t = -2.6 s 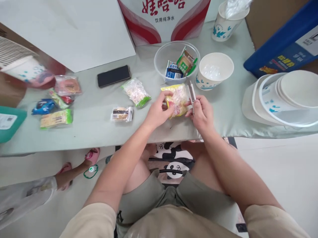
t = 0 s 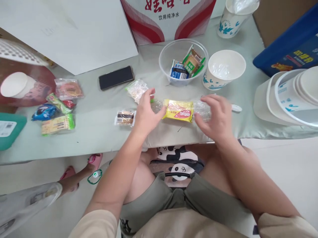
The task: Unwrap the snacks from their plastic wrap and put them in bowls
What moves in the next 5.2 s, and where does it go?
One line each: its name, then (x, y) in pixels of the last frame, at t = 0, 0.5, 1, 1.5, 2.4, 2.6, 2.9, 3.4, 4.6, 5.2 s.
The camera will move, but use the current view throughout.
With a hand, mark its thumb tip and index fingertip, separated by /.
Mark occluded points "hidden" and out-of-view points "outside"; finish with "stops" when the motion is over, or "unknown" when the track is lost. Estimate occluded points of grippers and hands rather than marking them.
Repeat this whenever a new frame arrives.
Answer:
yellow wafer packets: (179, 110) (181, 119) (181, 121) (175, 116) (184, 125) (218, 104) (203, 44) (181, 58) stops
clear plastic wrap: (191, 109) (195, 114) (195, 125) (193, 116) (186, 121) (185, 128) (185, 125) (179, 124) (201, 117) (196, 117)
left hand: (160, 106)/(157, 95) (152, 94)/(150, 95) (170, 115)/(175, 113) (158, 128)/(157, 131) (160, 137)/(157, 143) (160, 137)/(157, 142) (163, 134)/(159, 139) (158, 122)/(159, 128) (172, 108)/(161, 104) (164, 96)/(159, 94)
right hand: (203, 109)/(202, 99) (231, 90)/(231, 87) (186, 111)/(185, 106) (175, 123)/(180, 112) (183, 134)/(186, 128) (214, 113)/(214, 106) (197, 68)/(222, 19) (190, 134)/(190, 113) (242, 115)/(248, 102) (229, 124)/(241, 111)

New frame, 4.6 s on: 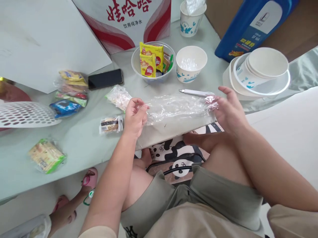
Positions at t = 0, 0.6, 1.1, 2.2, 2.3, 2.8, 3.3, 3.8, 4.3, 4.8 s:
clear plastic wrap: (180, 109) (176, 110) (182, 114) (175, 125) (174, 131) (182, 126) (176, 122) (175, 122) (172, 132) (175, 132)
left hand: (151, 106)/(141, 105) (142, 96)/(138, 96) (156, 117)/(155, 123) (160, 127)/(152, 133) (156, 116)/(153, 125) (176, 124)/(180, 117) (172, 117)/(173, 114) (165, 120)/(167, 118) (155, 126)/(166, 124) (163, 126)/(170, 122)
right hand: (213, 100)/(216, 88) (206, 110)/(213, 97) (213, 112)/(215, 102) (184, 134)/(173, 128) (188, 133)/(177, 130) (185, 109)/(182, 108) (181, 116)/(180, 112) (186, 111)/(186, 117) (183, 123)/(180, 109) (179, 121)/(181, 105)

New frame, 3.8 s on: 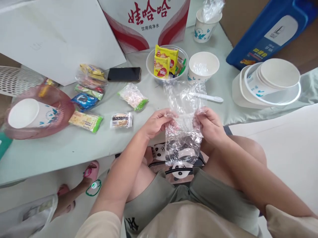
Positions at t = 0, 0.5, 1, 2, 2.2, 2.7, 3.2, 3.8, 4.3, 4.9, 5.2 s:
clear plastic wrap: (184, 122) (179, 131) (182, 132) (180, 122) (180, 122) (182, 117) (174, 126) (183, 128) (197, 94) (198, 77) (199, 69)
left hand: (175, 119)/(176, 118) (164, 124)/(175, 123) (172, 125)/(178, 122) (176, 117)/(176, 112) (179, 118)/(176, 108) (171, 115)/(172, 111) (166, 115)/(169, 116) (180, 125)/(184, 117) (178, 117)/(180, 110) (172, 117)/(175, 116) (180, 141)/(181, 141)
right hand: (196, 113)/(195, 118) (192, 124)/(189, 110) (188, 121)/(190, 107) (185, 120)/(191, 115) (185, 116)/(190, 119) (183, 118)/(186, 114) (195, 120)/(188, 126) (181, 124)/(181, 127) (200, 96)/(202, 95) (193, 72)/(201, 75) (139, 97)/(138, 82)

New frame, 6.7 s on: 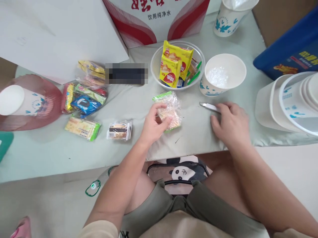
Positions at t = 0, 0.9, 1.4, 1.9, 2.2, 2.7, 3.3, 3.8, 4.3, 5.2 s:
white utility knife: (215, 108) (174, 120) (187, 125) (214, 114) stops
green-edged cracker packets: (168, 110) (165, 109) (155, 108) (170, 131) (168, 132) (171, 129) (164, 131) (165, 135) (165, 135) (172, 150)
clear plastic wrap: (169, 109) (166, 108) (156, 106) (170, 128) (170, 129) (192, 130) (180, 117) (177, 116) (173, 114) (165, 126)
left hand: (172, 118)/(166, 109) (170, 121)/(165, 119) (159, 114)/(152, 112) (166, 130)/(163, 118) (154, 125)/(156, 124) (147, 123)/(146, 112) (148, 110)/(149, 113) (147, 100)/(149, 104) (147, 101)/(151, 102) (142, 100)/(147, 101)
right hand: (213, 114)/(213, 107) (170, 117)/(174, 124) (185, 129)/(190, 137) (176, 130)/(175, 115) (183, 129)/(174, 125) (230, 118)/(220, 114) (173, 133)/(166, 123) (168, 135)/(168, 133) (170, 132)/(170, 123) (179, 154)/(179, 149)

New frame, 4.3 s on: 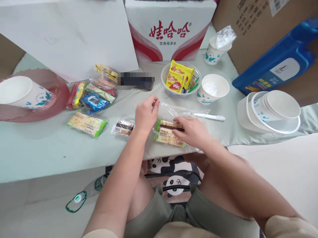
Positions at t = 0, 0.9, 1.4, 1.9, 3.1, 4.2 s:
green-edged cracker packets: (170, 133) (177, 144) (201, 63) (176, 73) (182, 72) (182, 72)
clear plastic wrap: (178, 114) (170, 125) (176, 131) (178, 135) (181, 131) (168, 128)
left hand: (158, 101)/(160, 103) (153, 101)/(156, 102) (156, 105)/(159, 107) (162, 104)/(165, 108) (165, 108)/(162, 108) (164, 86)/(167, 97)
right hand: (174, 130)/(174, 123) (184, 148)/(184, 143) (199, 76)/(206, 65) (179, 85)/(183, 77) (205, 109)/(204, 109) (172, 122)/(169, 118)

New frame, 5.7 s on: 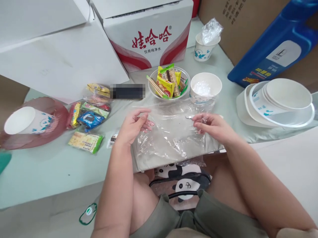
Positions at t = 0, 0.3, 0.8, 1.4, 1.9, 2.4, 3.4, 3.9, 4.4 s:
clear plastic wrap: (171, 131) (174, 130) (179, 131) (187, 134) (197, 128) (181, 135) (185, 127) (185, 137) (184, 131)
left hand: (154, 117)/(152, 114) (146, 117)/(143, 114) (151, 117)/(146, 105) (154, 116)/(150, 111) (143, 105)/(143, 106) (152, 117)/(151, 112) (171, 121)/(168, 118) (165, 126)/(168, 126) (175, 127)/(170, 117)
right hand: (194, 121)/(196, 117) (196, 124)/(198, 121) (211, 115)/(211, 118) (210, 122)/(216, 120) (217, 110)/(218, 110) (237, 115)/(232, 105) (192, 118)/(190, 120) (211, 116)/(203, 118) (191, 122)/(195, 121)

